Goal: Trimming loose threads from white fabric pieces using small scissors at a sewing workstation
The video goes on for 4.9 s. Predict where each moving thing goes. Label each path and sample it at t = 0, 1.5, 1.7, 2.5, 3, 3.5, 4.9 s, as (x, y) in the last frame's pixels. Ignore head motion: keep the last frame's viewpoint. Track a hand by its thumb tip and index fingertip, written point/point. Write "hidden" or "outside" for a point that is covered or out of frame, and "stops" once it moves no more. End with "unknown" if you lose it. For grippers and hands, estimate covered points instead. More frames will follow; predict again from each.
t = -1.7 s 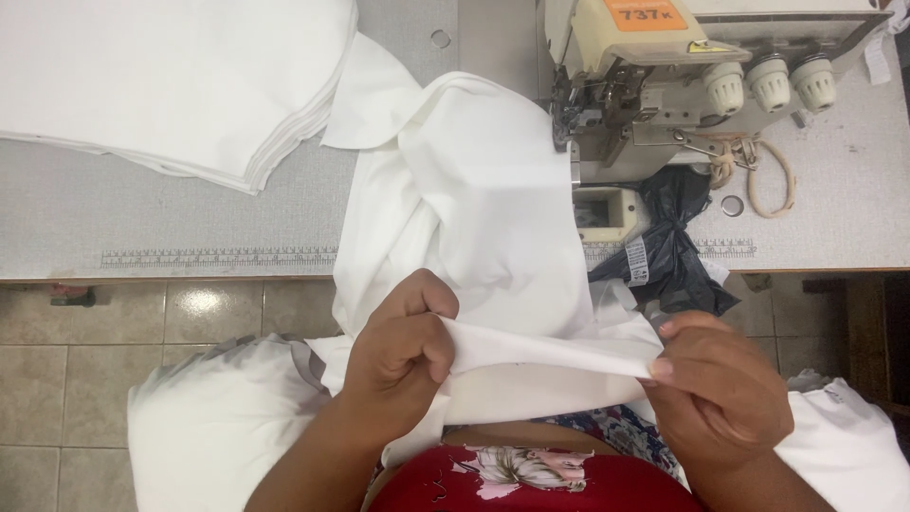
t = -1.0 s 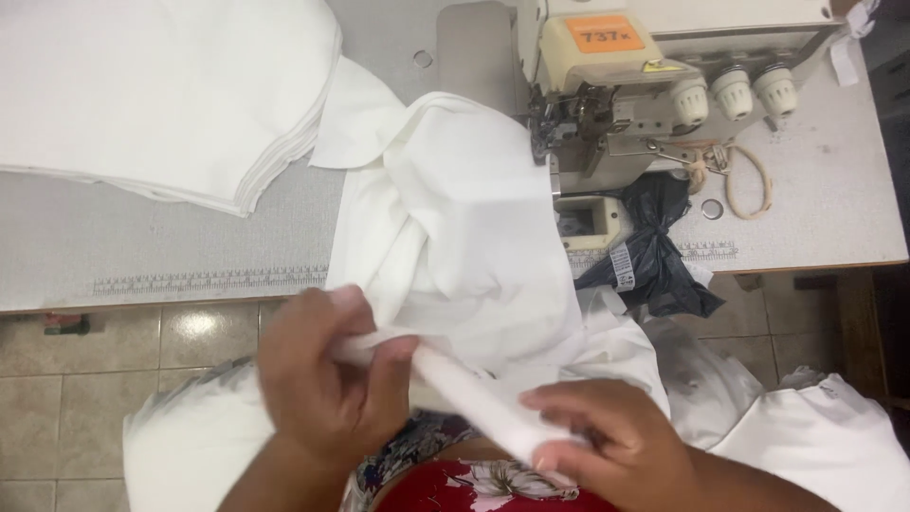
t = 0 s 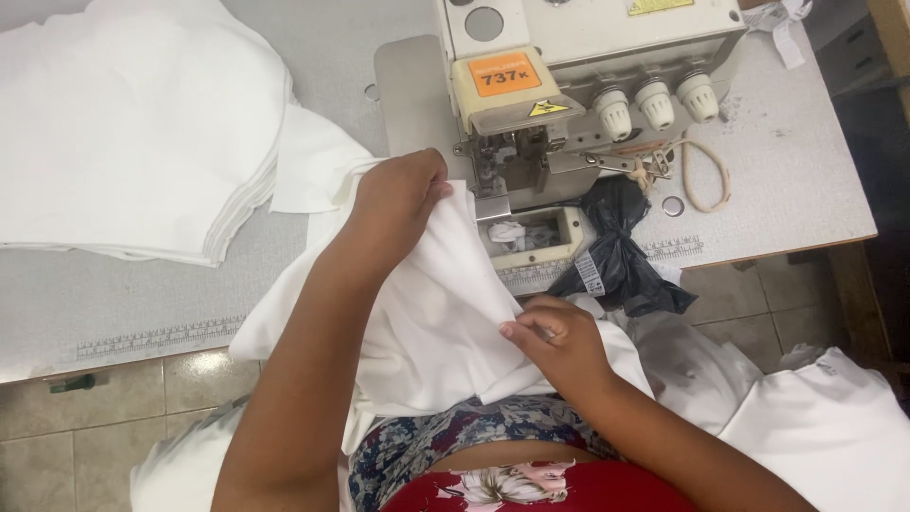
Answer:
white fabric garment: (419, 299) (412, 299) (399, 293) (402, 290) (421, 279) (423, 254) (373, 232)
left hand: (441, 186)/(438, 186) (456, 199)/(455, 193) (466, 233)/(452, 191) (488, 216)/(474, 168) (459, 174)/(465, 130) (422, 130)/(408, 77) (375, 296)/(398, 287)
right hand: (504, 324)/(510, 336) (511, 321)/(509, 314) (530, 309)/(527, 304) (541, 301)/(541, 300) (504, 284)/(501, 287) (495, 266)/(489, 263) (505, 385)/(491, 386)

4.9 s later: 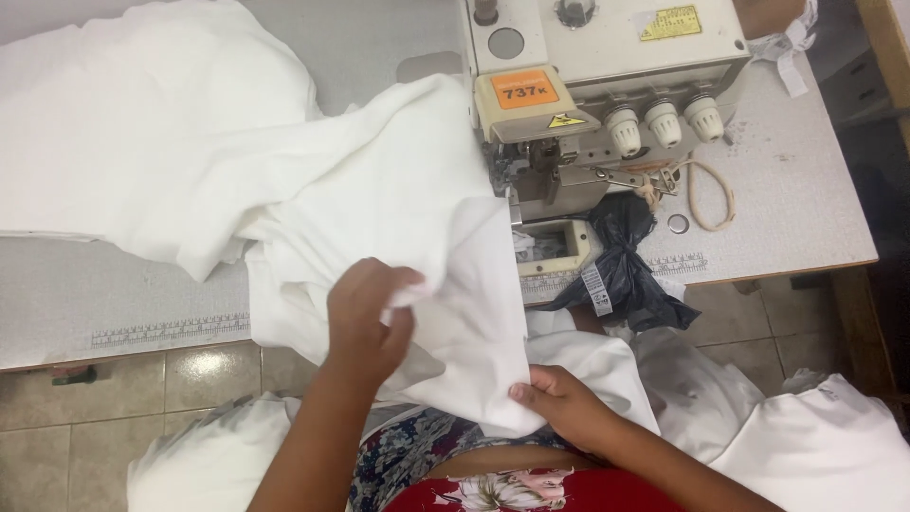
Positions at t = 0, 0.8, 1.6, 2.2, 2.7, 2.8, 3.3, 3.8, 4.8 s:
white fabric garment: (391, 235) (392, 233) (391, 231) (392, 229) (387, 235) (390, 223) (400, 223) (374, 242) (366, 234)
left hand: (392, 294)/(415, 286) (502, 284)/(499, 286) (503, 264)/(489, 272) (501, 237)/(503, 234) (372, 312)/(367, 300) (346, 277)/(344, 275) (383, 243)/(358, 213) (204, 253)/(190, 276) (312, 154)/(311, 190)
right hand: (511, 390)/(496, 391) (513, 333)/(499, 336) (512, 349)/(502, 357) (508, 313)/(492, 316) (517, 360)/(541, 367) (488, 382)/(508, 392) (522, 373)/(514, 339) (490, 370)/(472, 362) (499, 372)/(495, 376)

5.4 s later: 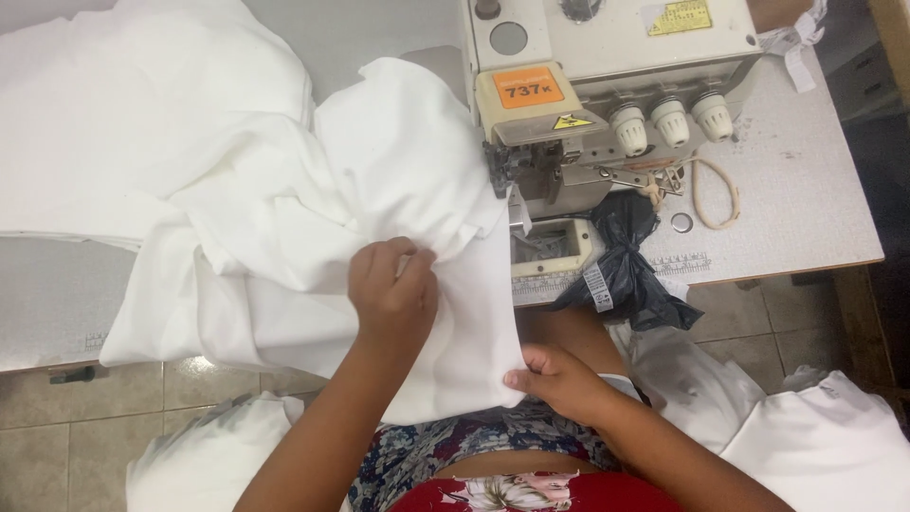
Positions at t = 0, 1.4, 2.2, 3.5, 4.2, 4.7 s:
white fabric garment: (334, 235) (357, 236) (355, 225) (361, 218) (363, 213) (349, 212)
left hand: (405, 259)/(429, 256) (520, 269)/(497, 294) (433, 287)/(430, 297) (501, 291)/(506, 297) (478, 278)/(487, 269) (469, 236)/(482, 243)
right hand: (505, 379)/(506, 386) (528, 367)/(514, 367) (522, 327)/(505, 321) (512, 296)/(528, 259) (523, 304)/(517, 302) (513, 252)/(510, 250)

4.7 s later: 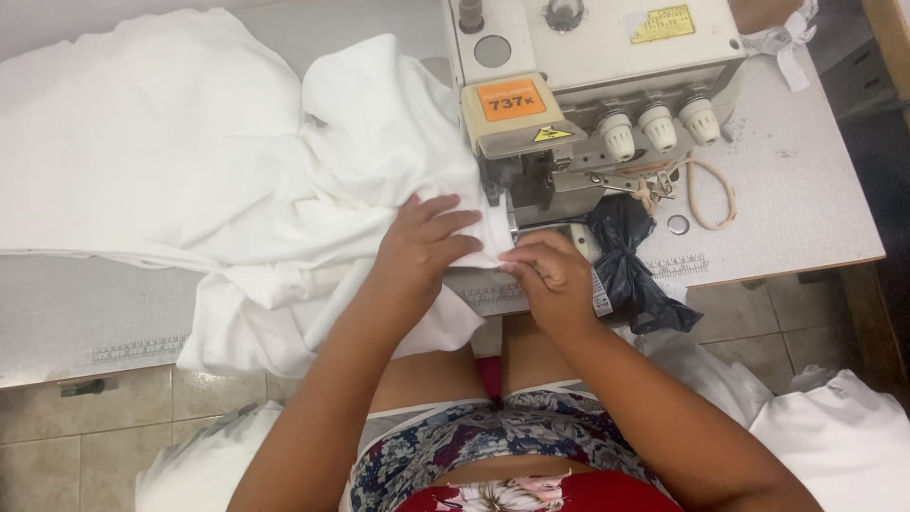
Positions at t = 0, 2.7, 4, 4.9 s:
white fabric garment: (341, 220) outside (440, 409) (342, 427)
left hand: (461, 241)/(474, 247) (309, 448)/(362, 331) (379, 456)/(401, 438) outside/(136, 505)

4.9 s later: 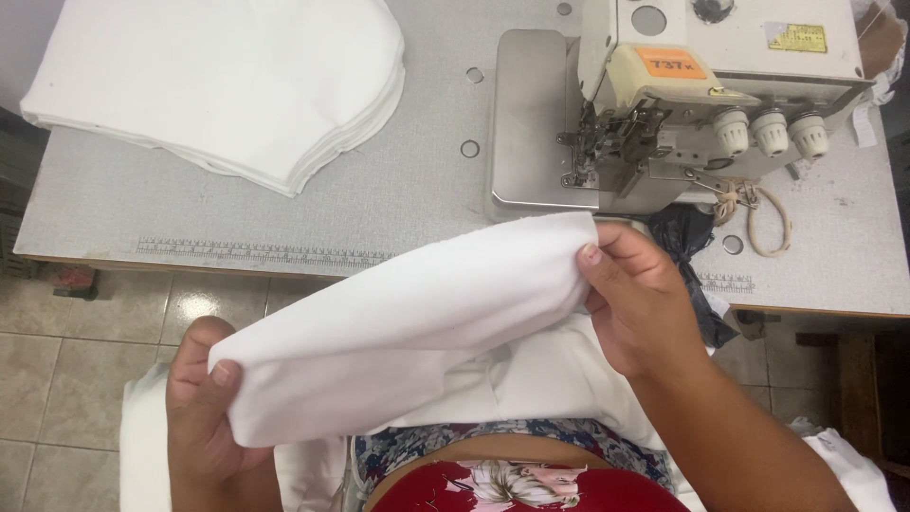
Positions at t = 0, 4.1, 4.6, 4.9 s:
white fabric garment: (441, 334) (428, 303) (447, 241) (453, 242)
right hand: (587, 254)/(577, 239) (594, 331)/(581, 325) (613, 358)/(606, 287) (617, 357)/(607, 290)

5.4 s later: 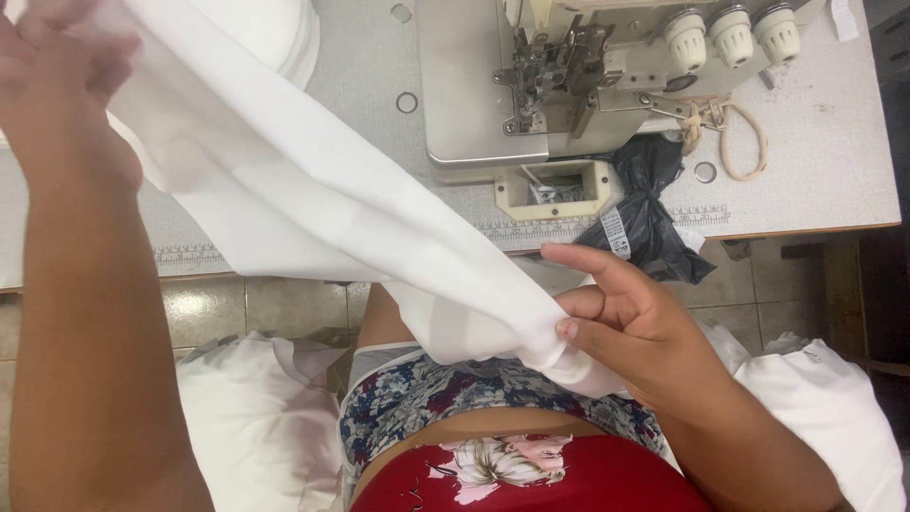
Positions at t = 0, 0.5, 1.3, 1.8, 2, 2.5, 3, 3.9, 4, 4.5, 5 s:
white fabric garment: (370, 220) (376, 243) (383, 248) (392, 271) (395, 272) (392, 257) (420, 268) (448, 268) (450, 267) (481, 265) (477, 254)
beige cord: (741, 141) (741, 141) (741, 141) (741, 141) (741, 141) (741, 141) (741, 141) (749, 138) (753, 143) (738, 137) (761, 214)
left hand: (84, 55)/outside (498, 305)/(479, 331) (476, 287)/(475, 325) (431, 319)/(430, 354) (424, 320)/(429, 352) (501, 324)/(512, 312) (522, 320)/(523, 343) (517, 306)/(517, 314) (515, 295)/(513, 307) (534, 285)/(529, 299) (534, 281)/(530, 294)
right hand: (560, 322)/(548, 252) (547, 339)/(532, 264) (548, 361)/(542, 269) (576, 327)/(581, 306) (581, 329)/(578, 318) (546, 331)/(567, 317) (547, 318)/(532, 283) (773, 189)/(772, 179) (767, 175)/(768, 165) (769, 86)/(774, 76) (782, 193)/(793, 196)

